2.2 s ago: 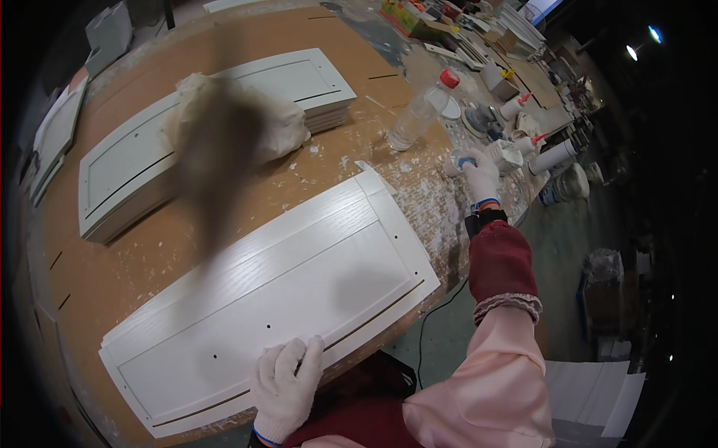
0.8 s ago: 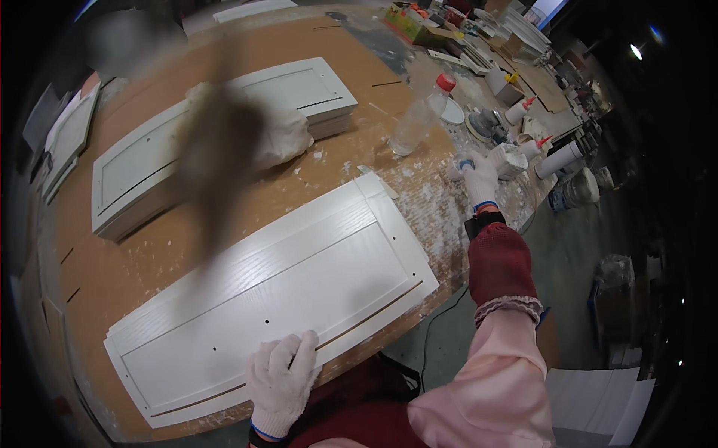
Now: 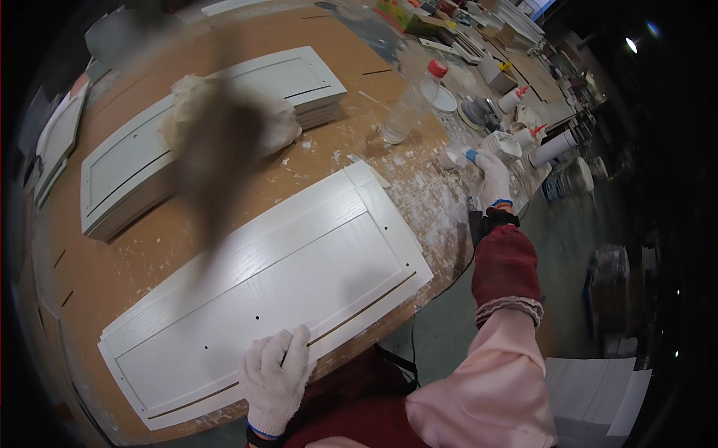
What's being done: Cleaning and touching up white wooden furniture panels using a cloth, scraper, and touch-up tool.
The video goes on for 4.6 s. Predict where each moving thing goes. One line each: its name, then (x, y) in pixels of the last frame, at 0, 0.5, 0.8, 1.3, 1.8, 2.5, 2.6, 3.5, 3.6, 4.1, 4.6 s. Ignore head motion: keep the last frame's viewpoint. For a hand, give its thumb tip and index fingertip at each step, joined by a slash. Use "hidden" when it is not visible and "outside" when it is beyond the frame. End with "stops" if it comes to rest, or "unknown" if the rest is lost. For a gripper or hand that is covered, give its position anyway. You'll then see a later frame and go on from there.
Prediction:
blue scraper: (470, 156) (494, 199) (484, 204) (466, 177) (324, 172) (314, 198) (314, 200) (313, 199) (310, 201) (280, 212) (273, 220)
white wooden panel: (260, 297) (260, 297) (260, 297) (260, 297) (260, 297) (253, 326) stops
left hand: (302, 365)/(301, 332) (300, 360)/(298, 326) (303, 359)/(298, 330) (302, 365)/(290, 335) (279, 380)/(255, 355) (274, 377)/(257, 360) (270, 376)/(256, 360) (284, 380)/(256, 362) stops
right hand: (474, 158)/(471, 152) (493, 201)/(496, 189) (486, 205)/(487, 198) (465, 183)/(459, 169) (325, 178)/(308, 156) (319, 203)/(301, 187) (319, 204)/(301, 189) (320, 203)/(300, 187) (318, 203)/(297, 188) (287, 216)/(264, 200) (280, 221)/(260, 209)

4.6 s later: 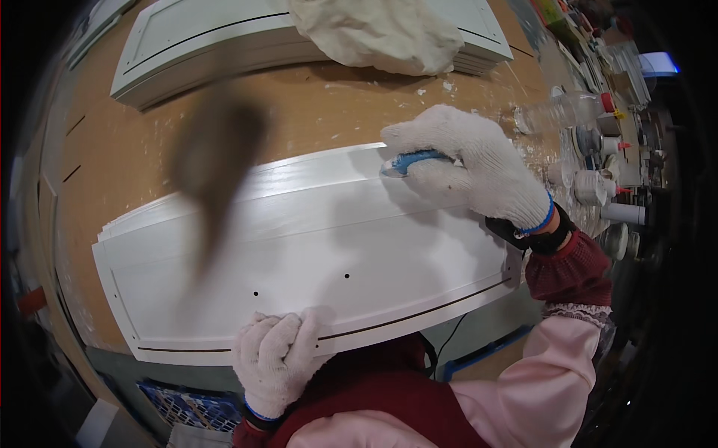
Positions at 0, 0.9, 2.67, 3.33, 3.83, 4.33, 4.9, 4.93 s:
blue scraper: (415, 162) (454, 160) (278, 157) (240, 176) (237, 177) (257, 172) (106, 215) (105, 215)
white wooden panel: (301, 263) (302, 261) (298, 247) (294, 253) (297, 242) (298, 242) (278, 235) (279, 233)
left hand: (326, 338)/(306, 315) (320, 336)/(307, 315) (315, 333)/(316, 320) (297, 340)/(291, 328) (294, 333)/(294, 320) (298, 337)/(291, 322) (304, 337)/(293, 318) (305, 336)/(295, 317)
right hand: (425, 168)/(402, 140) (459, 169)/(435, 141) (273, 176)/(261, 135) (234, 196)/(227, 159) (230, 196)/(222, 162) (246, 189)/(239, 160) (105, 241)/(108, 202) (101, 240)/(105, 202)

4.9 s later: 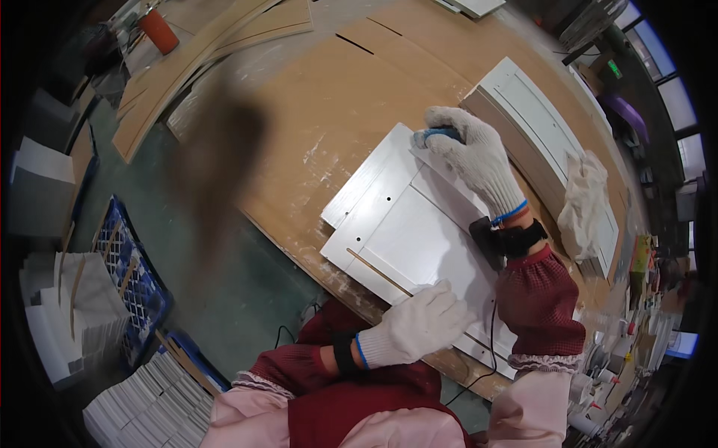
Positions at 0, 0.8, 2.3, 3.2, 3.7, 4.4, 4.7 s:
blue scraper: (435, 136) (424, 128) (436, 181) (429, 180) (439, 167) (501, 275) (454, 209)
white wooden panel: (462, 262) (466, 276) (489, 255) (489, 256) (485, 251) (467, 256) (467, 256)
left hand: (447, 329)/(466, 311) (452, 329)/(468, 313) (455, 325)/(469, 308) (457, 325)/(470, 310) (457, 325)/(471, 309) (441, 357)/(463, 338) (440, 339)/(462, 311)
right hand: (424, 141)/(430, 126) (414, 135)/(416, 114) (425, 192)/(438, 155) (414, 193)/(431, 164) (426, 181)/(441, 150) (490, 290)/(497, 248) (445, 225)/(451, 193)

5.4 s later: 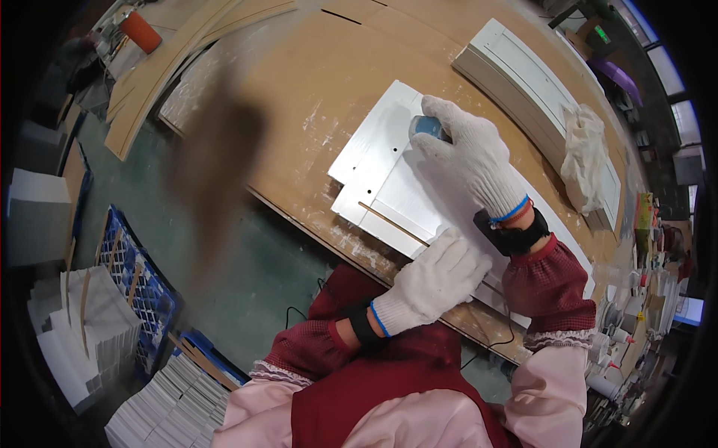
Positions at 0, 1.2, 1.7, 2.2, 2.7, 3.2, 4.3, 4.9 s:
blue scraper: (425, 129) (446, 332) (448, 329) (472, 315) (501, 294) (502, 251) (548, 254) (545, 272)
left hand: (466, 282)/(485, 259) (393, 337)/(388, 323) (452, 416)/(467, 397) (454, 366)/(478, 346) (461, 351)/(467, 331) (471, 336)/(477, 289) (395, 419)/(469, 363) (477, 353)/(524, 354)
right hand: (422, 140)/(431, 112) (437, 343)/(444, 304) (443, 340)/(445, 309) (456, 324)/(455, 299) (508, 306)/(491, 283) (509, 269)/(509, 238) (529, 282)/(539, 260) (540, 285)/(550, 258)

